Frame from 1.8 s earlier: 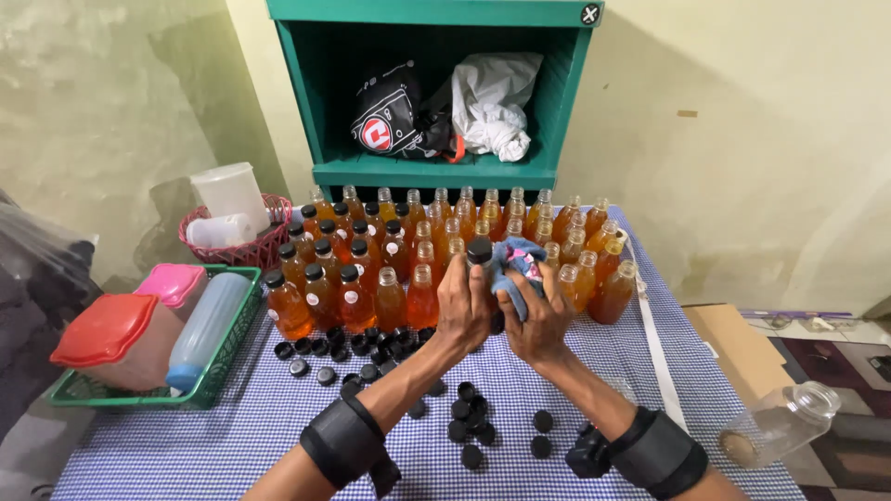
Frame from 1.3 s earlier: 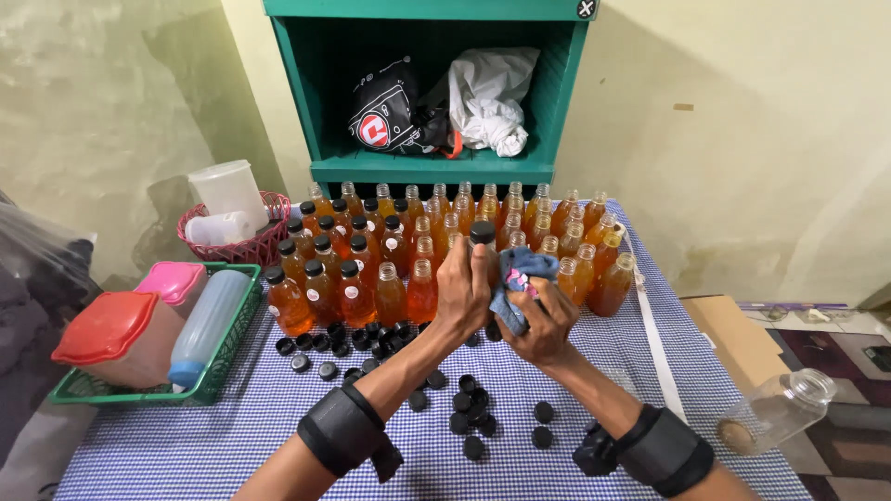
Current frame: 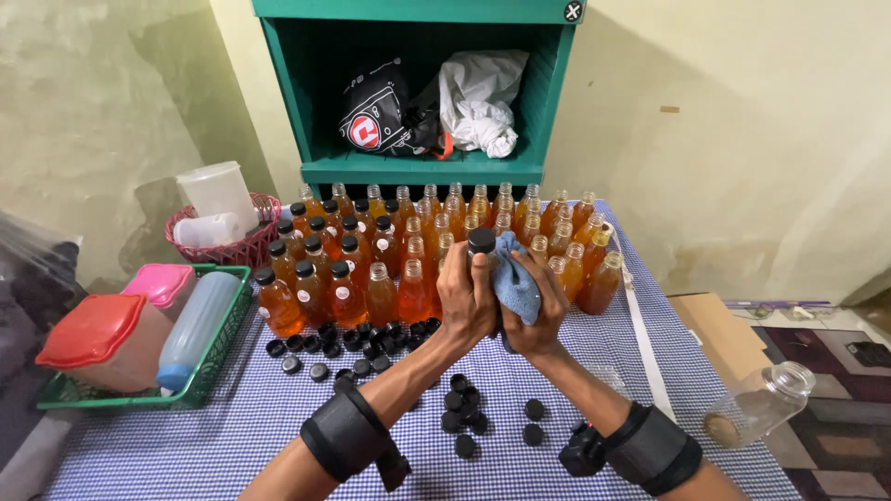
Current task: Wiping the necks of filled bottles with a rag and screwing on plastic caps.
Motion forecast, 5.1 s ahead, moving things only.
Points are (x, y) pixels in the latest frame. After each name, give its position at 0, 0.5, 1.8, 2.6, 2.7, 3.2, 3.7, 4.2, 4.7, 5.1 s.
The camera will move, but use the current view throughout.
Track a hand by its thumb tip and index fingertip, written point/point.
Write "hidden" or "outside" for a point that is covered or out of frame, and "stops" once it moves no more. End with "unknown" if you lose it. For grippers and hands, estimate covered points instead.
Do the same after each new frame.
black-capped bottle of amber liquid: (483, 276) (488, 273) (489, 286) (466, 276) (459, 276) (468, 299) (474, 308) (483, 305) (473, 300) (479, 286)
blue rag: (514, 284) (518, 291) (525, 284) (503, 298) (499, 304) (496, 318) (509, 299) (511, 321) (509, 323) (515, 302)
left hand: (481, 255)/(481, 251) (479, 249)/(484, 245) (500, 276)/(489, 250) (463, 256)/(464, 246) (456, 256)/(458, 243) (488, 290)/(475, 270) (490, 296)/(477, 267) (500, 290)/(483, 264) (498, 290)/(479, 266) (487, 276)/(473, 251)
right hand: (499, 286)/(517, 253) (514, 289)/(519, 266) (511, 285)/(531, 249) (498, 304)/(512, 273) (491, 315)/(507, 282) (468, 349)/(493, 285) (500, 299)/(505, 273) (506, 293)/(508, 278) (504, 295)/(507, 278) (503, 294)/(516, 271)

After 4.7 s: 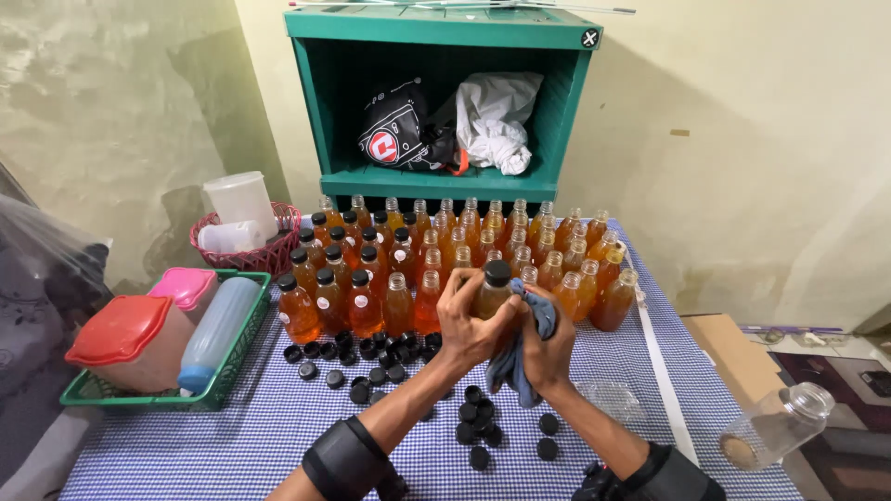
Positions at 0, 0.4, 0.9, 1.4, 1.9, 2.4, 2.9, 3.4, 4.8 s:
black-capped bottle of amber liquid: (491, 308) (497, 294) (485, 298) (491, 302) (495, 305) (484, 296) (491, 286) (478, 292) (487, 298)
blue rag: (525, 331) (532, 311) (515, 307) (527, 302) (520, 322) (518, 326) (516, 324) (517, 306) (520, 335)
left hand: (517, 298)/(498, 275) (506, 284)/(492, 260) (492, 282)/(483, 268) (495, 285)/(491, 266) (494, 283)/(491, 263) (507, 297)/(478, 266) (494, 284)/(476, 249) (493, 283)/(480, 265) (506, 304)/(479, 262)
right hand: (521, 304)/(524, 288) (521, 302)/(533, 281) (501, 317)/(512, 296) (518, 294)/(525, 273) (529, 289)/(516, 297) (523, 291)/(512, 294) (521, 294)/(515, 294) (504, 304)/(518, 280) (519, 294)/(506, 301)

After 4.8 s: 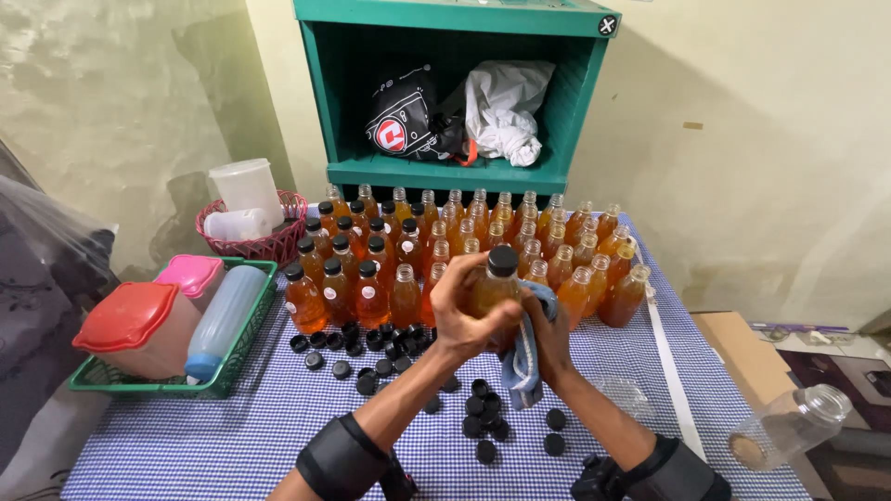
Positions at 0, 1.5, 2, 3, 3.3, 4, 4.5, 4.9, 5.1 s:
blue rag: (528, 334) (509, 315) (524, 303) (521, 312) (520, 324) (524, 305) (523, 297) (527, 295) (535, 294)
left hand: (517, 304)/(490, 261) (481, 286)/(483, 272) (495, 300)/(486, 277) (483, 280)/(485, 261) (495, 285)/(479, 255) (480, 277)/(475, 251) (497, 283)/(486, 252) (500, 281)/(490, 264) (507, 279)/(497, 261)
right hand: (528, 292)/(514, 299) (495, 335)/(505, 312) (517, 290)/(520, 268) (519, 293)/(520, 281) (521, 293)/(516, 280) (511, 301)/(527, 277) (511, 297)/(526, 273) (515, 292)/(525, 266) (527, 285)/(534, 262)

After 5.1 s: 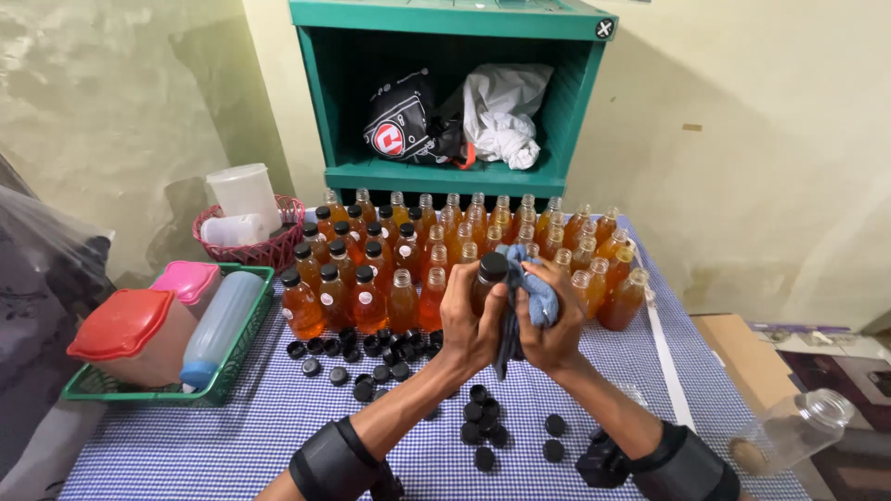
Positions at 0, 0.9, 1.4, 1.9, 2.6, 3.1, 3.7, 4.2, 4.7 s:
blue rag: (529, 298) (525, 320) (521, 307) (528, 332) (523, 314) (519, 301) (516, 324) (523, 332) (515, 321)
left hand: (501, 284)/(490, 266) (468, 263)/(482, 259) (488, 284)/(493, 268) (514, 308)/(500, 268) (506, 281)/(490, 261) (498, 294)/(476, 270) (494, 294)/(482, 267) (485, 290)/(482, 261) (491, 274)/(477, 256)
right hand: (521, 289)/(528, 266) (518, 318)/(531, 294) (513, 303)/(525, 278) (528, 292)/(515, 289) (519, 302)/(527, 281) (513, 300)/(522, 272) (518, 301)/(513, 287) (526, 296)/(520, 293) (512, 312)/(523, 289)

